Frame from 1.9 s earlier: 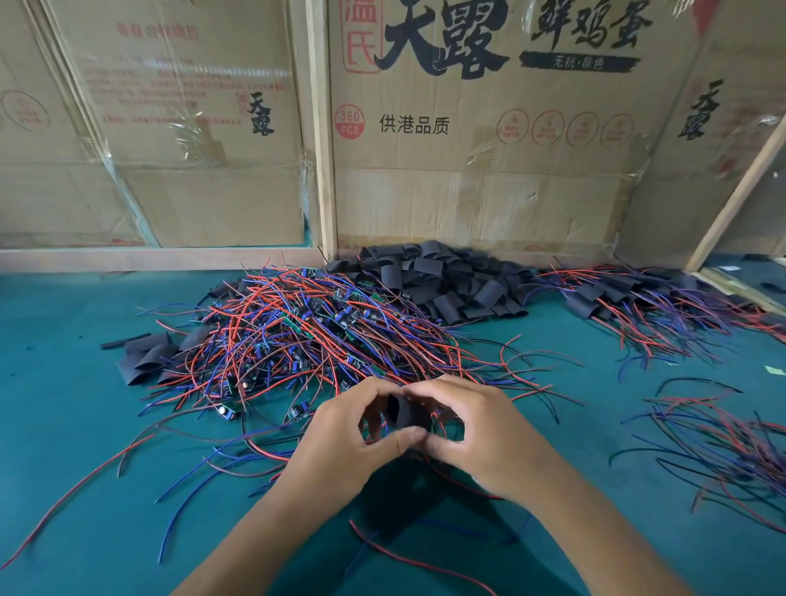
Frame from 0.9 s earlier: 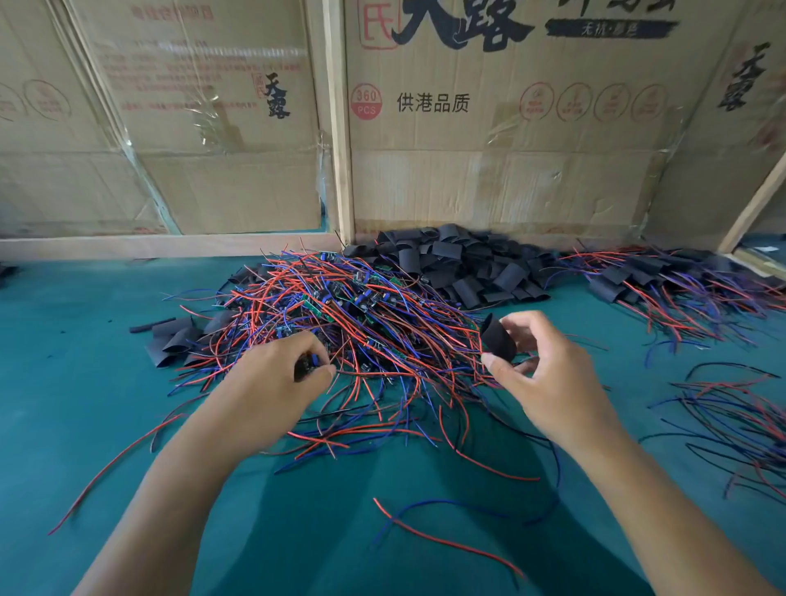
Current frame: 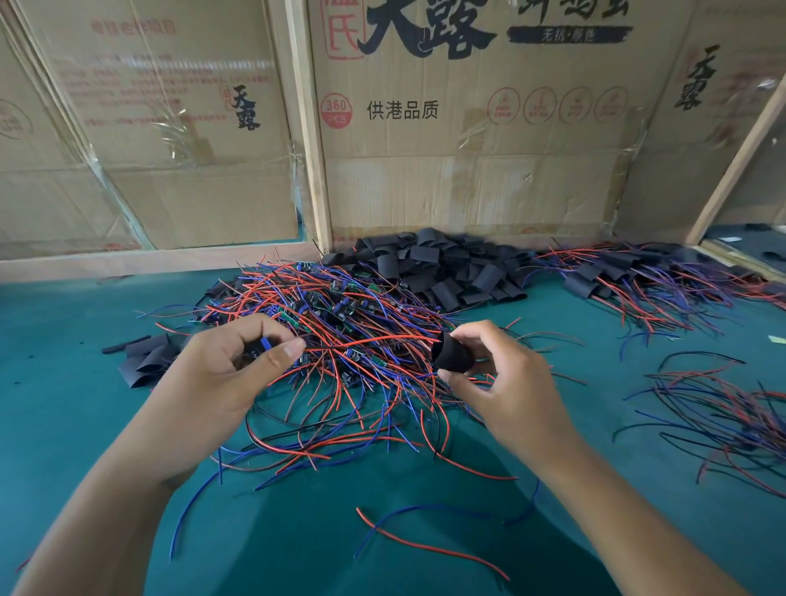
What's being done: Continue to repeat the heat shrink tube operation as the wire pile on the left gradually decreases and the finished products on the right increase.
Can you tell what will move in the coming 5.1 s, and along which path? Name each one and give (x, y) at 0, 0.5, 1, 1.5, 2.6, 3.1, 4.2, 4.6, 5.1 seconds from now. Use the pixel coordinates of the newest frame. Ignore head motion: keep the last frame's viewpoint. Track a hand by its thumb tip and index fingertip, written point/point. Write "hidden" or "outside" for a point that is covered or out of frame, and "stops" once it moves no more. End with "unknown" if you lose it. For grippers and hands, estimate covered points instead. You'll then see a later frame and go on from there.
black heat shrink sleeve: (451, 354) (452, 352) (450, 351) (451, 351) (428, 377) (420, 386) stops
small circuit board with wires: (255, 351) (266, 352) (266, 355) (268, 355) (336, 378) (386, 387) (408, 385) (410, 386) (413, 389)
left hand: (294, 345)/(293, 352) (301, 349)/(303, 353) (307, 354)/(308, 359) (304, 356)/(306, 357) (363, 388)/(368, 380) (396, 404)/(386, 392) (383, 395)/(390, 401) (388, 395)/(394, 397) (383, 397)/(399, 399)
right hand: (443, 375)/(450, 347) (443, 370)/(450, 344) (442, 371)/(446, 341) (448, 371)/(445, 338) (427, 393)/(425, 353) (412, 402)/(408, 365) (416, 404)/(412, 364) (413, 405)/(411, 365) (418, 405)/(407, 371)

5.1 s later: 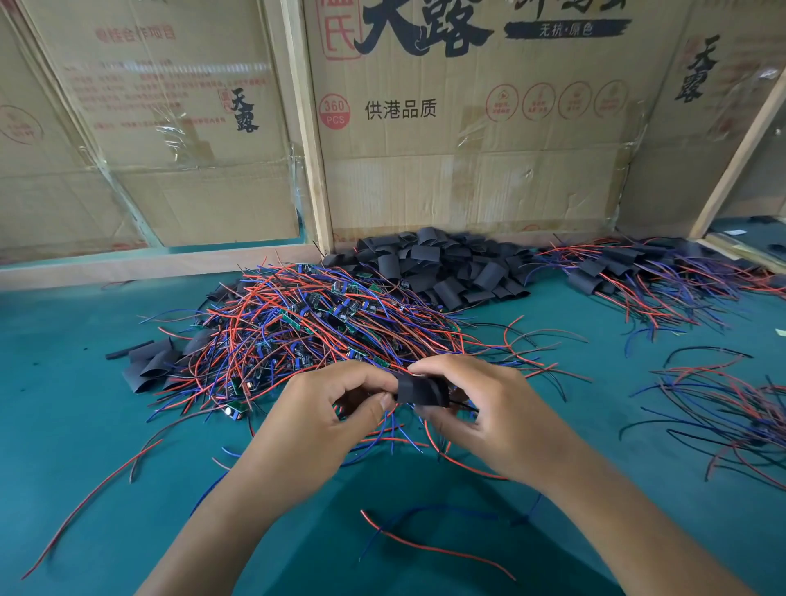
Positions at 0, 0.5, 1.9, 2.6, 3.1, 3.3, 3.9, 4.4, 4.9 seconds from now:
black heat shrink sleeve: hidden hidden hidden hidden hidden hidden hidden (438, 412) (448, 363)
black heat shrink sleeve: hidden hidden hidden hidden (406, 360) (386, 393) (401, 415) (397, 418) (389, 458)
left hand: (385, 398)/(402, 400) (396, 404)/(417, 400) (379, 404)/(391, 403) (370, 406)/(381, 409) (395, 413)/(377, 361) (406, 413)/(383, 362) (400, 423)/(400, 401) (412, 424)/(399, 408) (338, 372)/(340, 348)
right hand: (421, 405)/(409, 371) (425, 405)/(417, 391) (473, 297)/(480, 293) (469, 280)/(476, 289) (456, 352)/(428, 359) (433, 383)/(402, 391) (436, 386)/(430, 404) (407, 408)/(403, 416) (457, 356)/(441, 366)

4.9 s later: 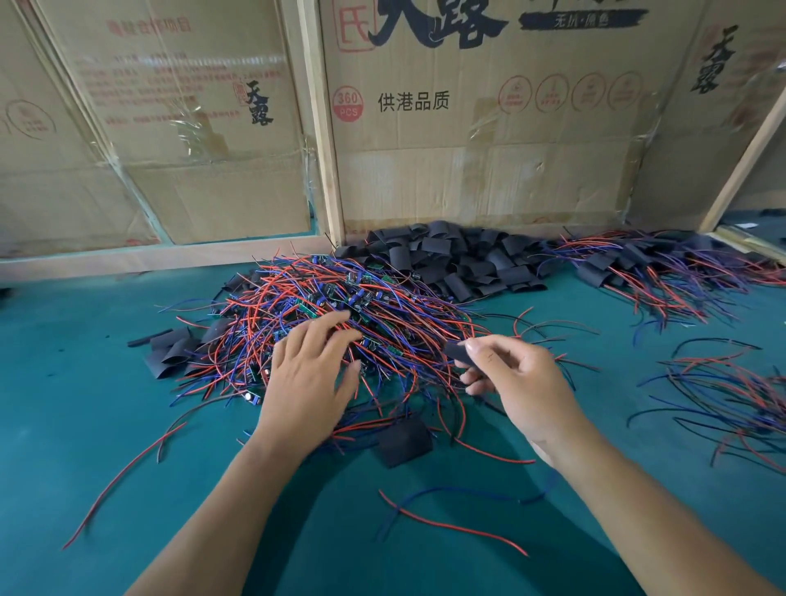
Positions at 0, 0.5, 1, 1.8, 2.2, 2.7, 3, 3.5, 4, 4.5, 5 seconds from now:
black heat shrink sleeve: (462, 351) (499, 335) (531, 318) (506, 332) (460, 363) (444, 383) (427, 403) (423, 411) (435, 387) (459, 369) (462, 369)
small circuit board with wires: hidden hidden hidden (362, 323) (319, 323) (281, 313) (276, 311) (278, 311) (325, 311) (421, 354) (430, 361)
left hand: (354, 359)/(355, 337) (354, 353)/(368, 349) (382, 351)/(386, 331) (359, 310)/(370, 313) (306, 306)/(323, 309) (270, 303)/(286, 306) (265, 300)/(280, 301) (269, 301)/(284, 300) (315, 303)/(329, 303) (427, 359)/(424, 348) (418, 360)/(424, 358)
right hand: (470, 345)/(454, 354) (506, 320)/(491, 329) (543, 305)/(514, 309) (504, 324)/(483, 321) (454, 374)/(444, 350) (435, 394)/(427, 373) (416, 412)/(412, 386) (409, 424)/(406, 393) (417, 397)/(415, 372) (435, 385)/(436, 355) (440, 385)/(441, 351)

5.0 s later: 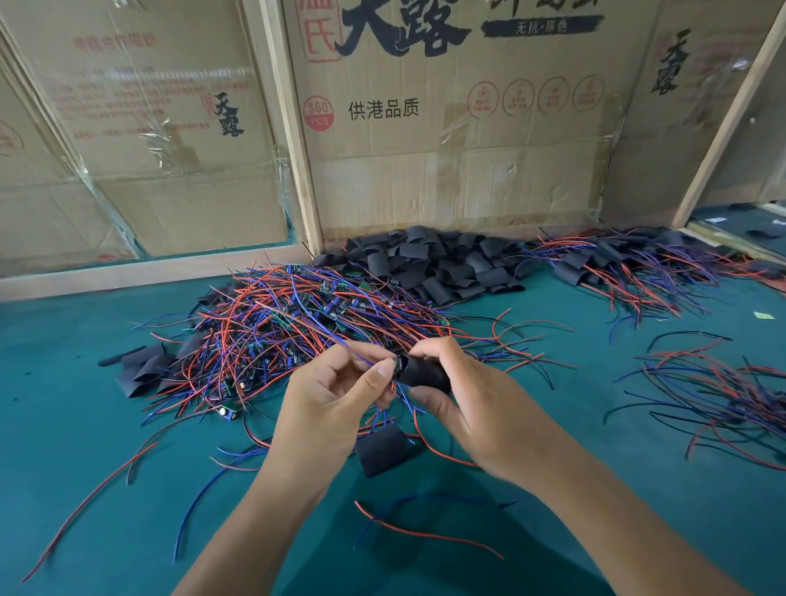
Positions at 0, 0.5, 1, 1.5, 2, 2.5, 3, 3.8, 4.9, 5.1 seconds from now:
black heat shrink sleeve: (424, 374) (417, 391) (415, 394) (506, 282) (531, 280) (557, 277) stops
small circuit board with wires: (400, 366) (408, 390) (413, 394) (503, 282) hidden hidden hidden hidden hidden hidden
black heat shrink sleeve: (386, 450) (386, 450) (386, 450) (386, 450) (383, 449) (383, 446) (398, 438) (359, 405) (348, 389) (355, 394)
small circuit board with wires: (382, 361) (382, 361) (382, 361) (382, 361) (382, 361) (382, 361) (383, 365) (497, 434) (475, 428) (500, 408)
left hand: (387, 366)/(394, 364) (394, 392)/(392, 392) (389, 380)/(397, 399) (374, 403)/(380, 411) (401, 460)/(391, 429) (403, 452)/(377, 441) (403, 430)/(403, 430) (349, 381)/(341, 394) (379, 380)/(351, 400) (378, 394)/(362, 400)
right hand: (411, 391)/(413, 356) (407, 405)/(404, 371) (408, 411)/(402, 378) (520, 294)/(516, 276) (488, 260)/(488, 266) (399, 382)/(399, 371) (399, 353)/(400, 365) (492, 429)/(514, 441) (469, 432)/(491, 425) (491, 415)/(508, 408)

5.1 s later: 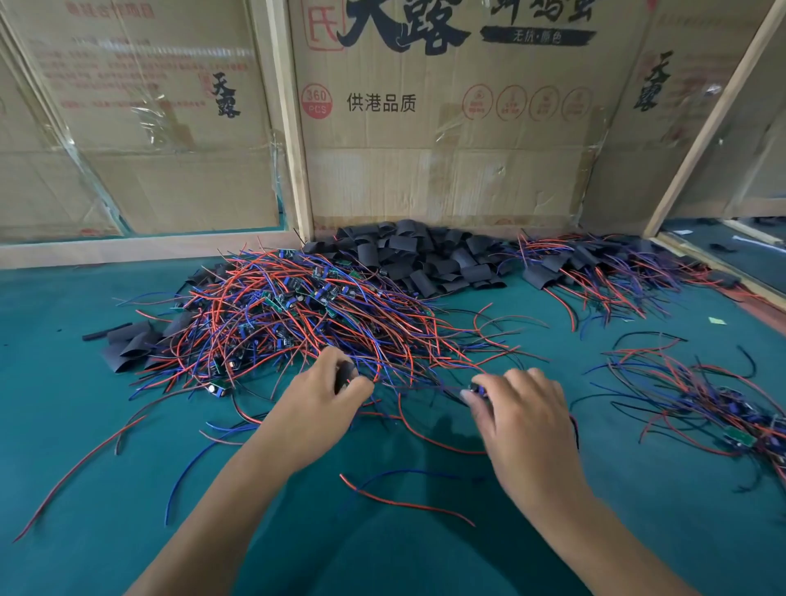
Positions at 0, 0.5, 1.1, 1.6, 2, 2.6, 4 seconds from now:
black heat shrink sleeve: (345, 375) (381, 393) (390, 401) (389, 397) (391, 397) (392, 394) (400, 390)
small circuit board with wires: (479, 392) (516, 322) (548, 332) (553, 337) (539, 340) (507, 353) (442, 378)
left hand: (365, 376)/(350, 381) (407, 394)/(392, 405) (418, 410)/(401, 406) (417, 411)/(406, 396) (420, 410)/(407, 397) (419, 409)/(409, 399) (423, 406)/(411, 371)
right hand: (470, 400)/(486, 394) (525, 312)/(503, 312) (524, 318)/(504, 341) (519, 325)/(507, 329) (507, 327)/(494, 332) (510, 326)/(460, 352) (449, 368)/(447, 370)

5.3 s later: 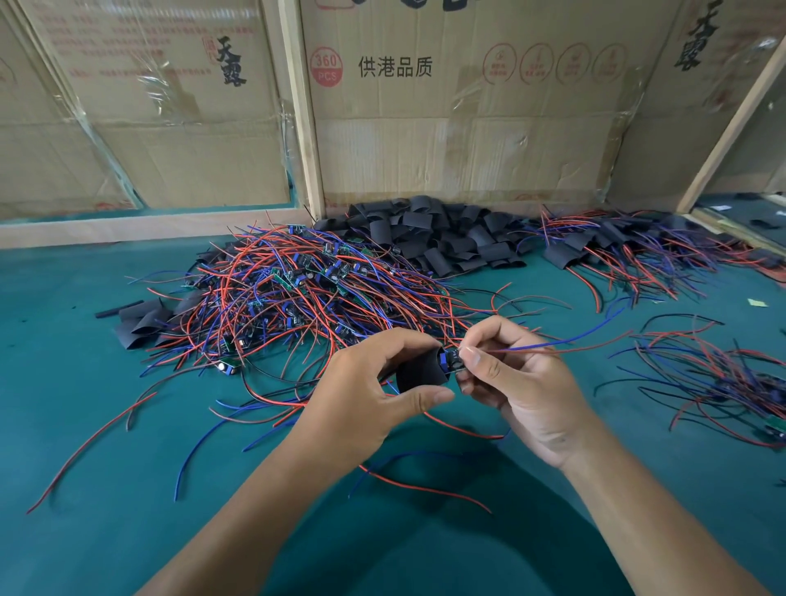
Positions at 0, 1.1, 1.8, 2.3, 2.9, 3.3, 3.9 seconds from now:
black heat shrink sleeve: (421, 371) (421, 369) (424, 379) (424, 381) (454, 355) (457, 358) (569, 239)
small circuit board with wires: (450, 360) (456, 357) (440, 374) (436, 377) (454, 355) (458, 358) (569, 239)
left hand: (452, 394)/(442, 355) (458, 387)/(447, 344) (451, 398)/(448, 358) (453, 399)/(452, 358) (420, 362)/(429, 366) (451, 387)/(446, 395) (467, 401)/(461, 360)
right hand: (461, 352)/(470, 353) (468, 353)/(468, 354) (454, 358)/(464, 378) (448, 357)/(460, 380) (465, 337)/(457, 353) (459, 347)/(468, 344) (565, 240)/(570, 217)

